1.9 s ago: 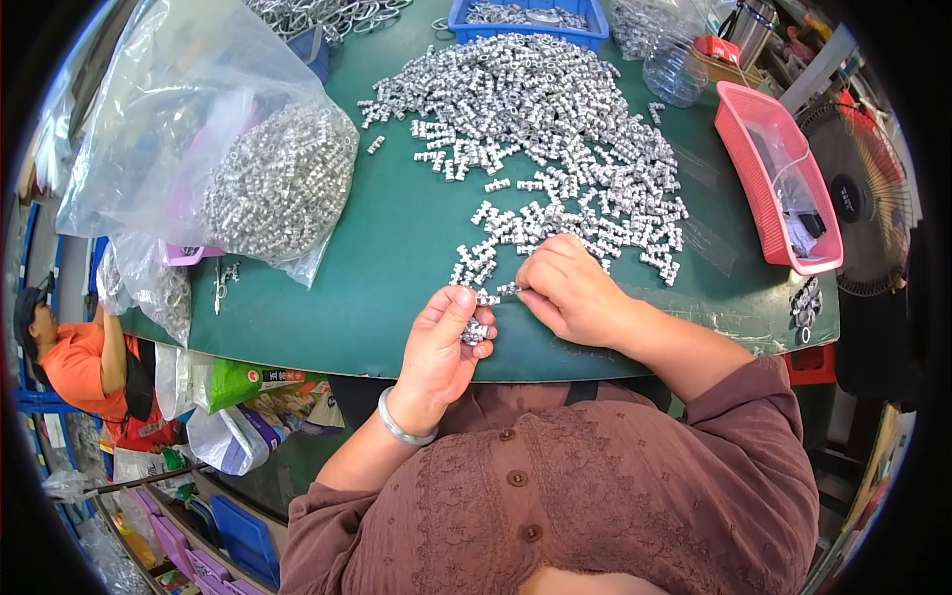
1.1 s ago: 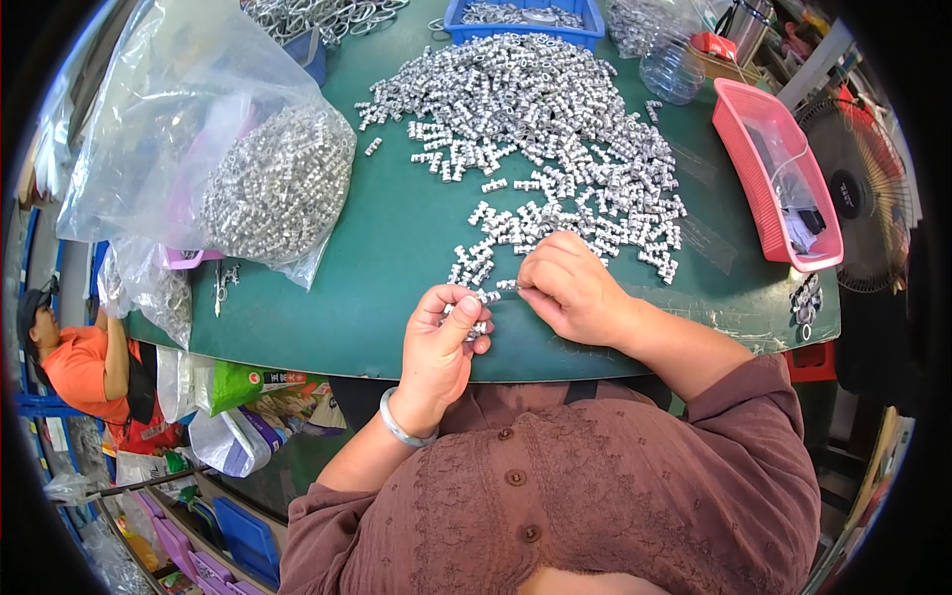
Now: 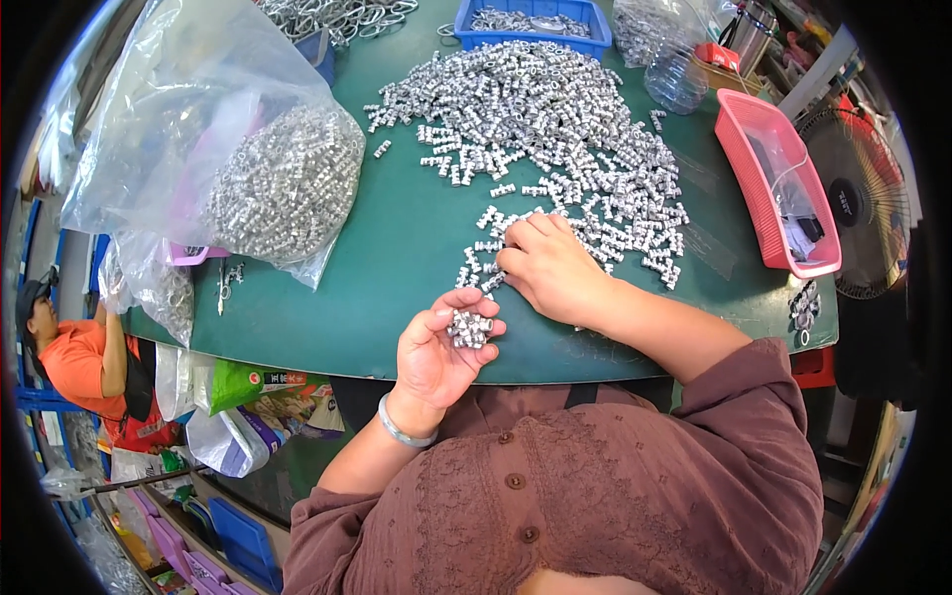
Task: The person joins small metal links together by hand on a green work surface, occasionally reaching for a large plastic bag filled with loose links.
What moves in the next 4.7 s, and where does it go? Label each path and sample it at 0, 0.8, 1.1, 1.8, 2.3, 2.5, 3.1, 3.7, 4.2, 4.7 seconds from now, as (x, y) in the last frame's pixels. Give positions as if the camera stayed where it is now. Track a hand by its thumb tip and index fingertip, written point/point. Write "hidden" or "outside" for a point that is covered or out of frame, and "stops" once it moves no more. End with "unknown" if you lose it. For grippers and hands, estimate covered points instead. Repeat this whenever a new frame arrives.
handful of small metal links: (469, 329) (473, 336) (462, 335) (472, 338) (452, 334) (448, 327) (456, 333) stops
left hand: (449, 301)/(467, 301) (463, 294)/(472, 292) (452, 296)/(466, 294) (462, 293)/(472, 289) (435, 299)/(454, 294) (430, 299)/(454, 286) (442, 295)/(457, 298) (445, 295)/(459, 294) (453, 289)/(465, 294) (445, 292)/(459, 298)
right hand: (515, 277)/(511, 268) (502, 303)/(498, 279) (509, 304)/(500, 279) (498, 310)/(488, 287) (502, 300)/(499, 287) (504, 296)/(505, 284) (499, 293)/(477, 263) (511, 290)/(513, 276) (503, 276)/(501, 260) (501, 274)/(504, 257)

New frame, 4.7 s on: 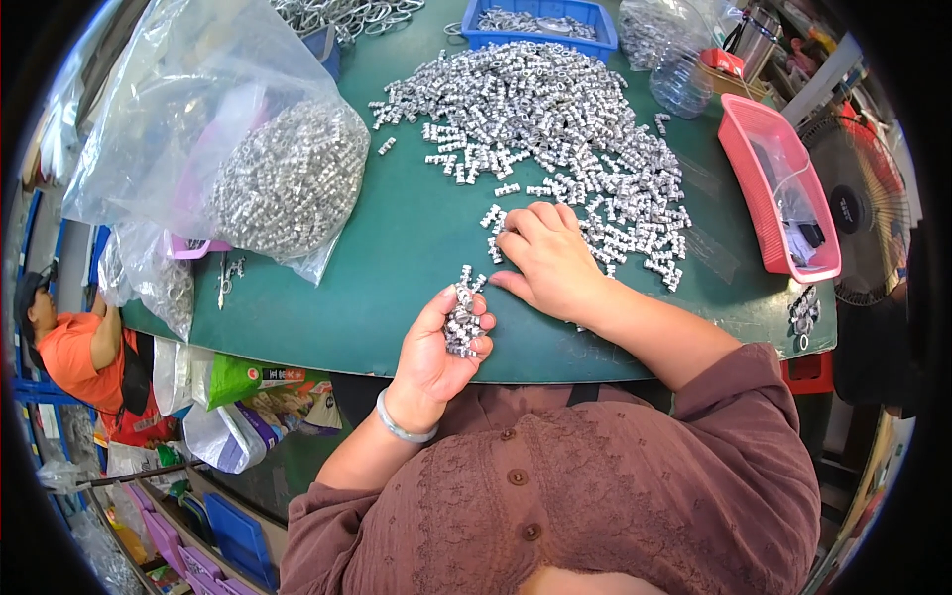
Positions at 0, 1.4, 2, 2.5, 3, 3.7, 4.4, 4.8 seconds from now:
handful of small metal links: (461, 329) (473, 329) (472, 330) (386, 309) (45, 172) hidden hidden hidden
left hand: (450, 288)/(464, 295) (462, 287)/(479, 281) (462, 296)/(468, 292) (358, 281)/(371, 280) unknown
right hand: (505, 272)/(509, 255) (503, 289)/(496, 279) (511, 279)/(495, 269) (498, 300)/(486, 270) (465, 314)/(452, 288) (502, 248)/(502, 194) (499, 174)/(503, 141) (515, 235)/(500, 216)

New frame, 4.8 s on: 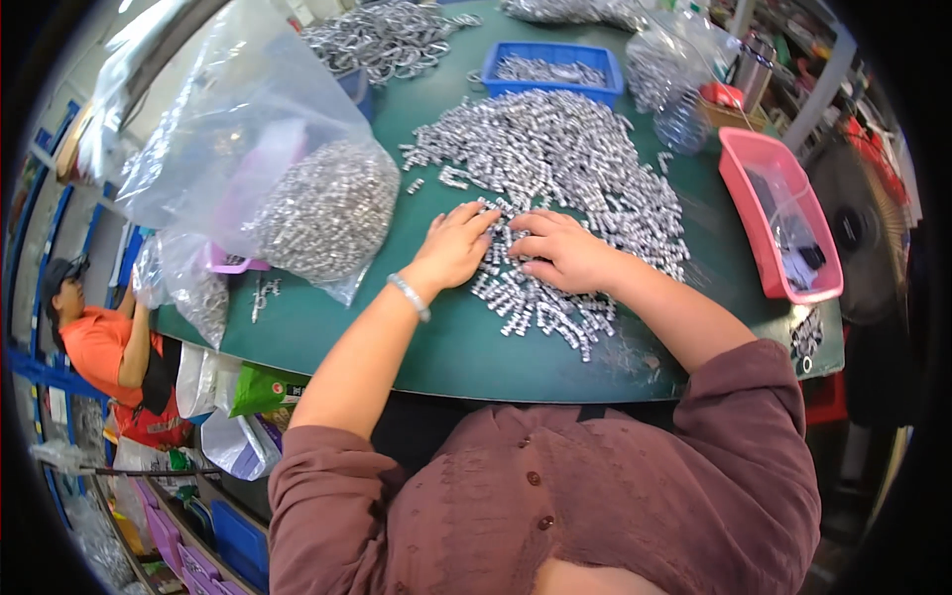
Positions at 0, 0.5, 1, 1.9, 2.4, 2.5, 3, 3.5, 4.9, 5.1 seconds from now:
handful of small metal links: hidden hidden (519, 320) (486, 333) (508, 323) (509, 325) (499, 330) (506, 337) (506, 333) (504, 329)
left hand: (487, 236)/(497, 212) (492, 322)/(493, 286) (516, 330)/(511, 313) (478, 315)/(489, 303) (501, 315)/(507, 309) (502, 317)/(509, 311) (490, 315)/(501, 310) (502, 309)/(511, 308) (500, 305)/(512, 301) (493, 304)/(508, 303)
right hand: (528, 271)/(516, 253) (537, 310)/(527, 291) (536, 323)/(533, 309) (547, 307)/(548, 293) (543, 310)/(535, 291) (548, 302)/(543, 282) (547, 305)/(548, 293) (531, 326)/(526, 295) (535, 310)/(534, 288) (552, 282)/(556, 265)

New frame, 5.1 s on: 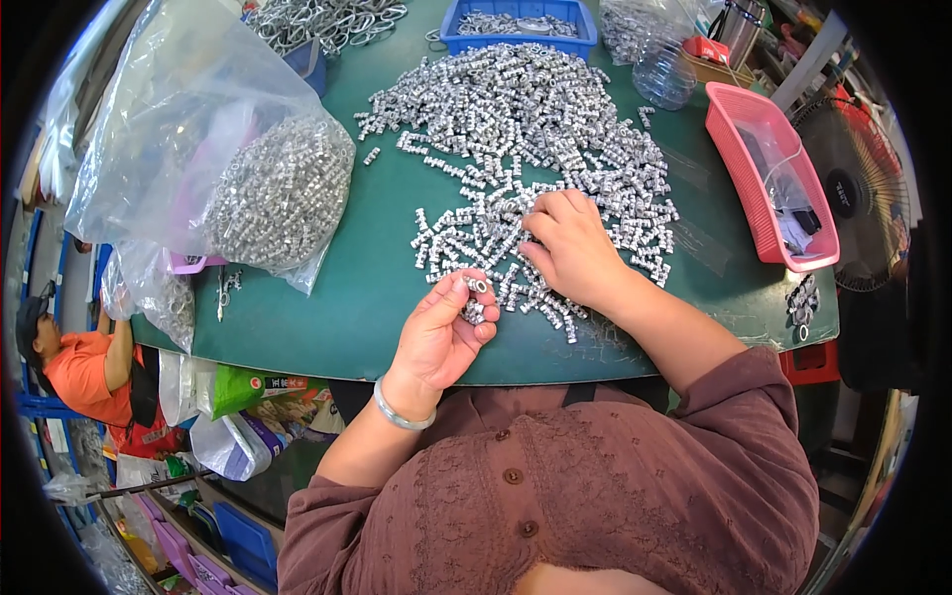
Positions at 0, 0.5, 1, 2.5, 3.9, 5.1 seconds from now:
handful of small metal links: (473, 306) (467, 312) (477, 318) (489, 318) (490, 319) (479, 305)
left hand: (460, 279)/(476, 276) (455, 287)/(476, 283) (477, 284)/(487, 284) (493, 278)/(496, 276) (500, 285)/(502, 278) (466, 279)/(478, 275)
right hand: (524, 250)/(528, 231) (535, 258)/(531, 245) (532, 264)/(527, 254) (509, 291)/(492, 256) (551, 274)/(534, 253) (527, 286)/(512, 258)

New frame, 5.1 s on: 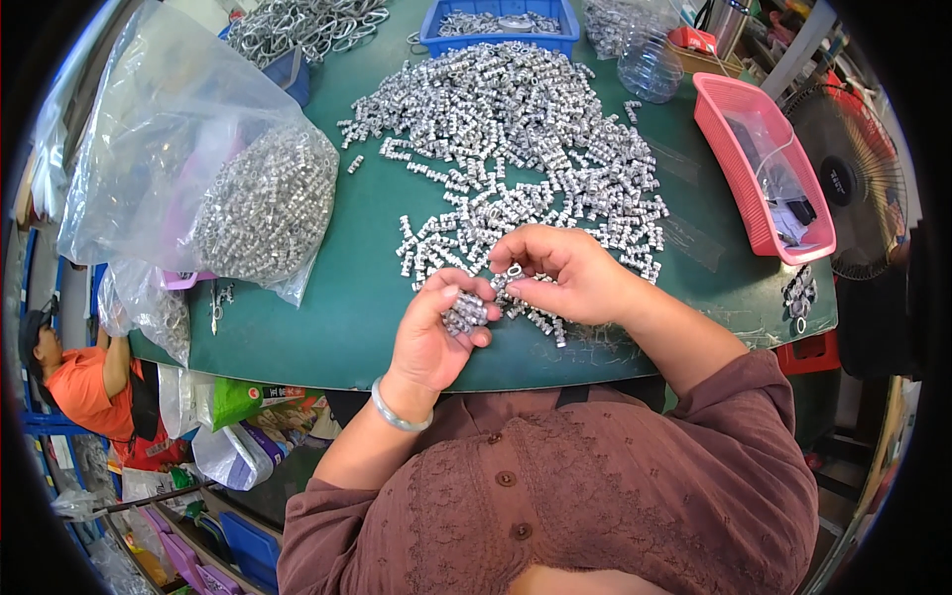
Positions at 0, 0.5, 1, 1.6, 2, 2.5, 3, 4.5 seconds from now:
left hand: (450, 287)/(462, 282) (465, 281)/(473, 288) (455, 288)/(465, 309) (455, 283)/(467, 301) (466, 286)/(472, 291) (469, 295)/(474, 284) (446, 283)/(467, 288) (434, 274)/(453, 270)
right hand: (512, 292)/(495, 264) (512, 287)/(498, 261) (510, 293)/(507, 264) (505, 297)/(491, 288) (506, 296)/(491, 288) (502, 300)/(493, 287) (504, 308)/(495, 295) (515, 264)/(491, 237)

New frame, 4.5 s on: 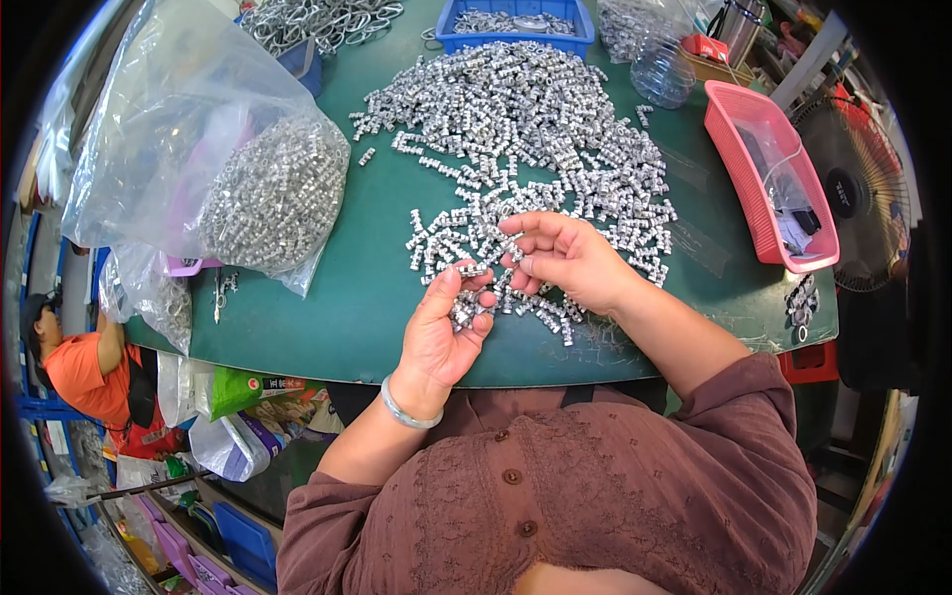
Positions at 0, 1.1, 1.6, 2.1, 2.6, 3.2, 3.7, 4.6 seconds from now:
left hand: (445, 268)/(464, 264) (446, 267)/(464, 264) (451, 268)/(467, 265) (472, 274)/(486, 267) (458, 273)/(474, 278) (445, 284)/(460, 285) (460, 279)/(473, 279) (460, 271)/(472, 277)
right hand: (527, 261)/(504, 233) (519, 276)/(508, 236) (526, 268)/(513, 226) (525, 273)/(508, 239) (527, 268)/(518, 244) (520, 250)/(517, 237) (521, 250)/(520, 236) (536, 262)/(533, 248)

